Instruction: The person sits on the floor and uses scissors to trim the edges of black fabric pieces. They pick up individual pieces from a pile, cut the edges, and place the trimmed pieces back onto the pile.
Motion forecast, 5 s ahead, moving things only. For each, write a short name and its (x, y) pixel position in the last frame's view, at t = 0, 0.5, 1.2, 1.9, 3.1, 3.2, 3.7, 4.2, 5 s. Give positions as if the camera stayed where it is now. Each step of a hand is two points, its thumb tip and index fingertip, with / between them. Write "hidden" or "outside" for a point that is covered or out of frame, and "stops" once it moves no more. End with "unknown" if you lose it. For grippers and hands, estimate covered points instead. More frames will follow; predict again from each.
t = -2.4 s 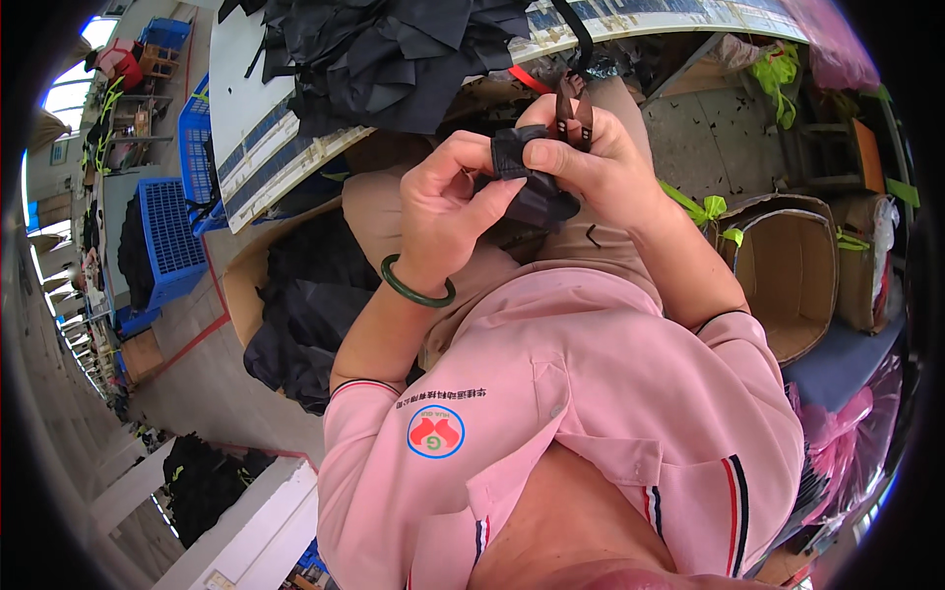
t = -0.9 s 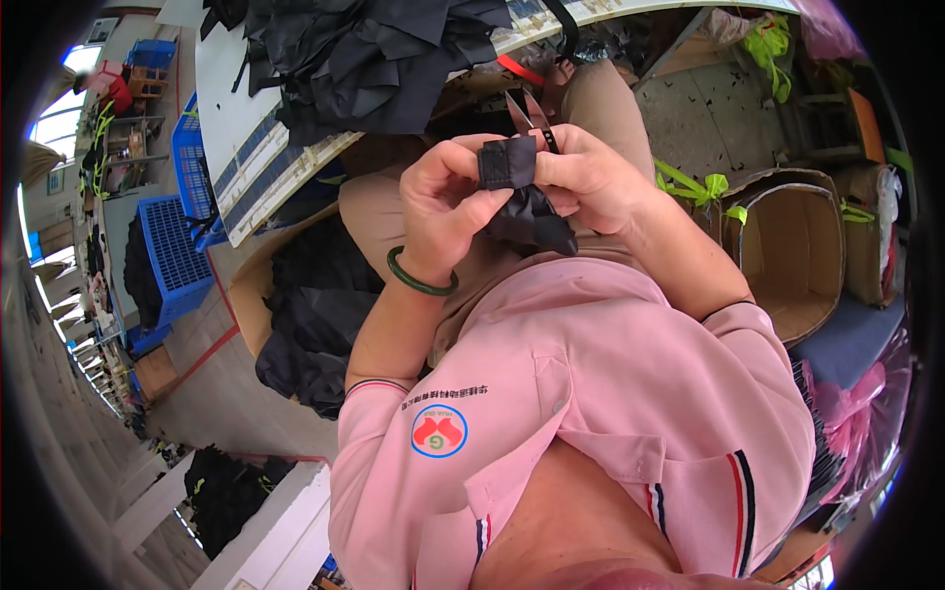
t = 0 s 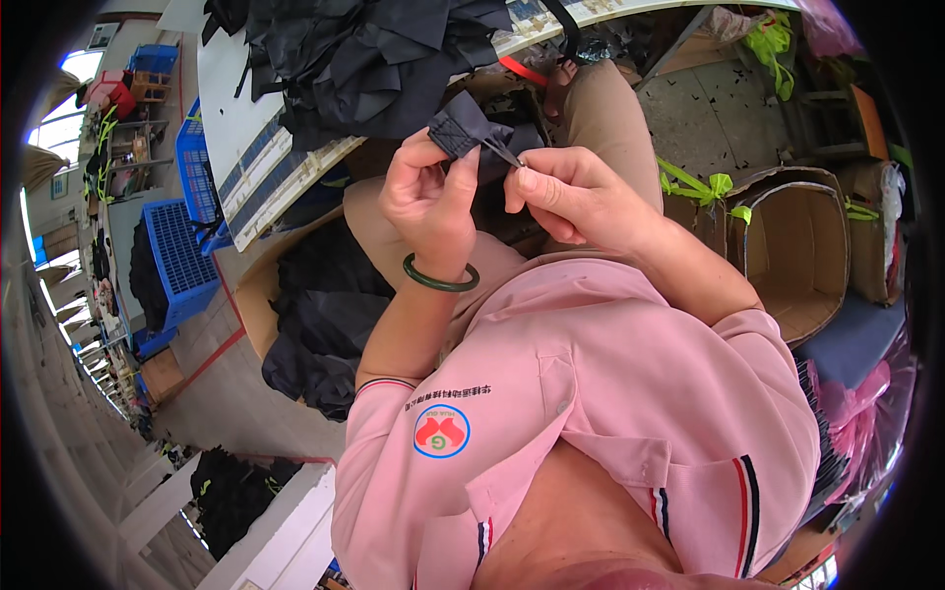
small thread snips: (511, 158) (508, 159) (517, 158) (545, 156) (543, 168) (543, 167) (550, 162) (552, 166) (522, 142)
black fabric piece: (478, 136) (489, 137) (501, 141) (508, 174) (508, 178) (509, 179) (514, 178) (513, 176) hidden
left hand: (471, 153)/(456, 146) (491, 164)/(472, 155) (502, 170)/(487, 158) (497, 189)/(489, 175) (499, 164)/(500, 145) (502, 163)/(502, 144) (515, 174)/(511, 157) (509, 172)/(505, 159) (350, 122)/(342, 111)
right hand: (515, 176)/(520, 210) (495, 186)/(527, 176) (503, 184)/(538, 178) (537, 190)/(572, 188) (541, 202)/(577, 171) (540, 203)/(576, 170) (544, 200)/(581, 178) (548, 196)/(588, 173) (519, 163)/(533, 139)

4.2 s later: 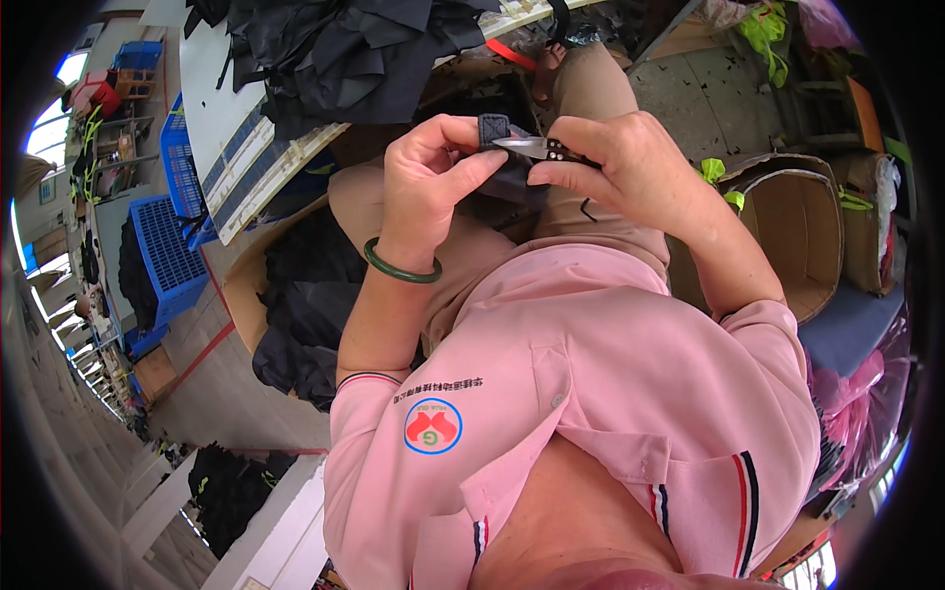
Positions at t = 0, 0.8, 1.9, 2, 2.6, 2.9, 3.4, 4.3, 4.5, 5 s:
small thread snips: (543, 149) (511, 125) (565, 82) (564, 91) (557, 82) (554, 78) (548, 71) (568, 75) (558, 75) (574, 77)
black fabric piece: hidden hidden (383, 63) (412, 95) (731, 187) (624, 96) (483, 134) (437, 88) (429, 114) (446, 117)
left hand: (498, 155)/(493, 142) (332, 108)/(325, 97) (348, 69)/(339, 84) (358, 105)/(357, 115) (599, 294)/(434, 32) (476, 145)/(492, 98) (420, 127)/(472, 106) (348, 110)/(369, 87) (331, 108)/(355, 79) (326, 115)/(311, 100)
right hand: (539, 180)/(580, 156) (508, 146)/(523, 121) (536, 90)/(529, 81) (520, 100)/(520, 55) (648, 121)/(664, 70) (633, 13)/(607, 6) (504, 98)/(514, 109) (518, 110)/(527, 110) (507, 116)/(513, 110) (513, 114)/(523, 104)

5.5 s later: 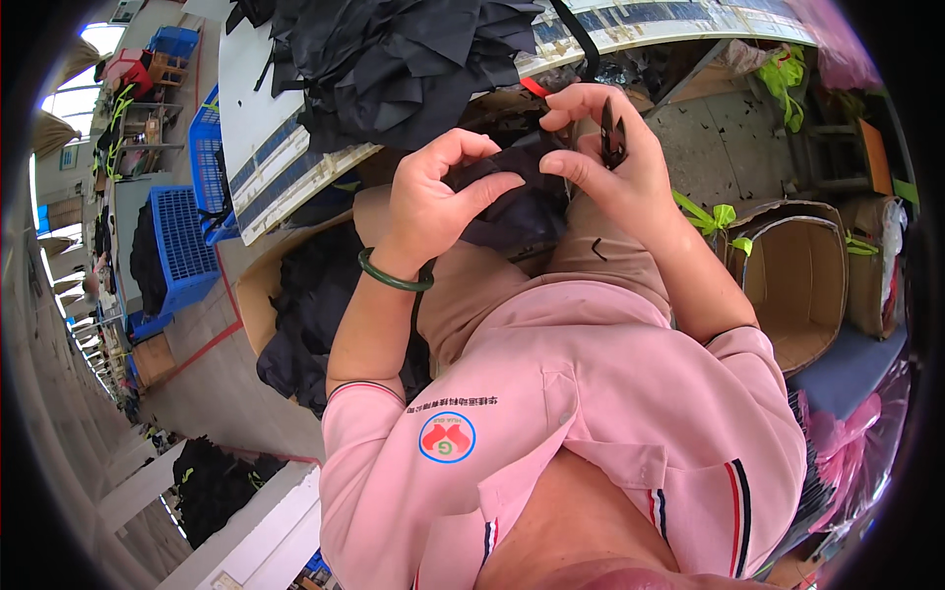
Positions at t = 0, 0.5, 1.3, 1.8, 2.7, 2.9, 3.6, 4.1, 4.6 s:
small thread snips: (613, 137) (602, 141) (589, 130) (580, 121) (567, 126) (540, 169) (533, 179) (539, 178) (563, 172)
black fabric piece: (514, 189) (505, 204) (527, 194) (520, 181) (507, 162) (509, 152) (517, 154) (519, 160) (525, 197)
left hand: (515, 184)/(501, 158) (488, 200)/(485, 184) (523, 190)/(516, 157) (513, 184)/(503, 170) (494, 171)/(486, 154) (498, 171)/(485, 151) (509, 182)/(498, 170) (515, 189)/(506, 176) (510, 204)/(504, 185)
right hand: (543, 160)/(547, 115) (552, 184)/(557, 171) (540, 156)/(546, 149) (531, 147)/(525, 144) (554, 158)/(559, 155) (542, 193)/(547, 225) (512, 208)/(547, 200) (519, 203)/(553, 204) (550, 199)/(575, 203)

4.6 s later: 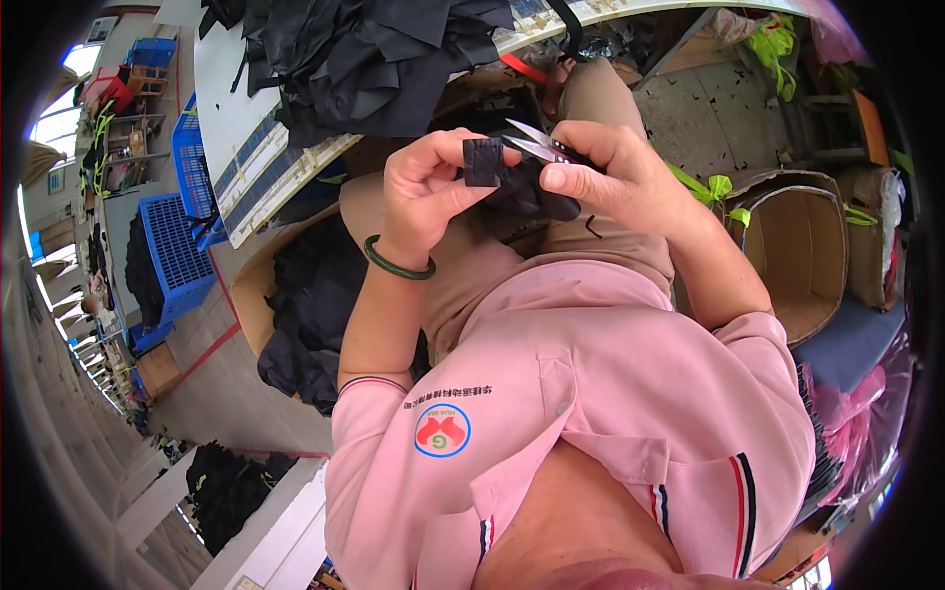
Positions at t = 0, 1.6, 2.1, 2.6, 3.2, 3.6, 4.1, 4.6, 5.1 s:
small thread snips: (549, 149) (558, 204) (561, 209) (554, 219) (555, 222) (566, 216) (553, 223) (565, 178) (551, 170)
black fabric piece: (511, 177) (505, 260) (506, 261) (506, 275) (511, 278) (512, 274) (515, 276) (523, 257) (520, 174)
left hand: (495, 186)/(488, 166) (488, 236)/(504, 228) (488, 239)/(505, 230) (500, 254)/(516, 247) (508, 258)/(522, 250) (503, 250)/(515, 244) (507, 251)/(523, 243) (517, 224)/(529, 211) (514, 179)/(517, 158)
right hand: (536, 177)/(565, 181) (564, 248)/(583, 207) (565, 253)/(583, 213) (561, 256)/(583, 217) (559, 259)/(574, 223) (572, 261)/(592, 221) (561, 265)/(581, 223) (564, 222)/(587, 190) (541, 208)/(579, 175)

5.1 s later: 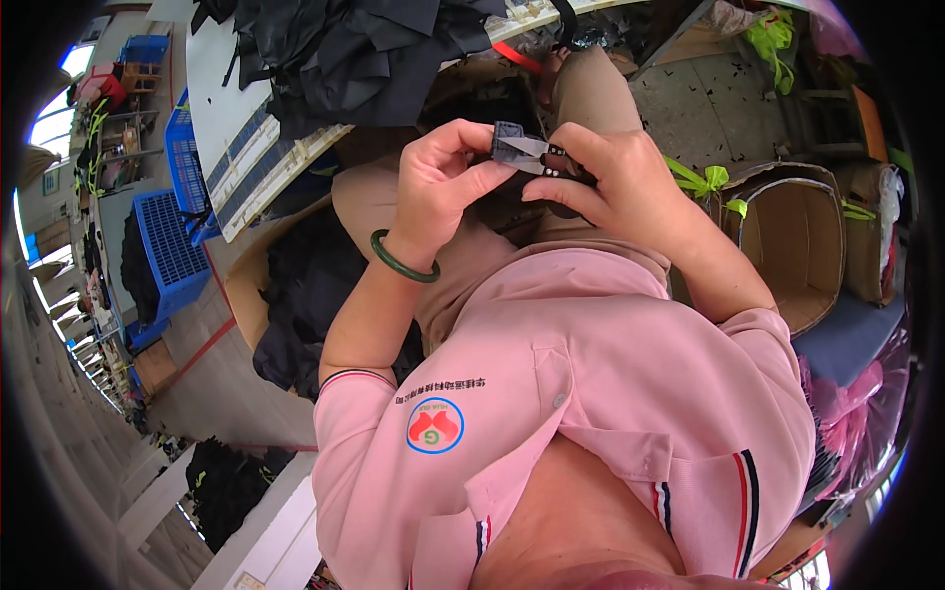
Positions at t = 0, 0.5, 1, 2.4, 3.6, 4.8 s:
small thread snips: (543, 158) (546, 158) (544, 159) (519, 136) (547, 64) (565, 102)
black fabric piece: hidden hidden hidden hidden (450, 169) (442, 135)
left hand: (505, 167)/(508, 145) (509, 170)/(506, 153) (510, 174)/(508, 153) (339, 154)/(332, 158) (326, 205)/(392, 143) (482, 166)/(443, 106)
right hand: (533, 196)/(572, 162) (537, 198)/(576, 170) (537, 194)/(576, 164) (515, 159)/(531, 131) (502, 84)/(511, 87) (495, 152)/(518, 118)

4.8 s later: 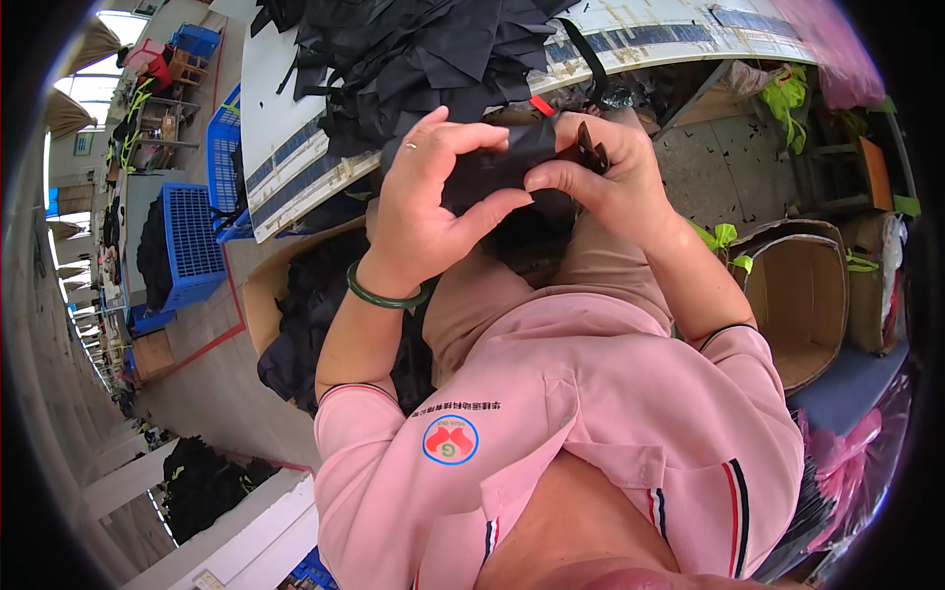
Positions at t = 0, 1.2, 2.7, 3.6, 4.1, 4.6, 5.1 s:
small thread snips: (591, 149) (572, 187) (562, 134) (539, 185) (545, 179) (557, 178) (565, 189)
black fabric piece: (490, 165) (535, 251) (547, 208) (525, 145) (535, 148) (540, 161) (532, 211)
left hand: (519, 195)/(496, 141) (545, 210)/(558, 201) (530, 197)/(522, 179) (510, 175)/(498, 158) (524, 185)/(510, 173) (528, 194)/(518, 181) (523, 209)/(521, 188)
right hand: (531, 185)/(552, 160) (535, 232)/(541, 213) (544, 168)/(533, 165) (522, 208)/(542, 209) (528, 200)/(550, 199) (541, 197)/(559, 206) (556, 216)/(588, 206)

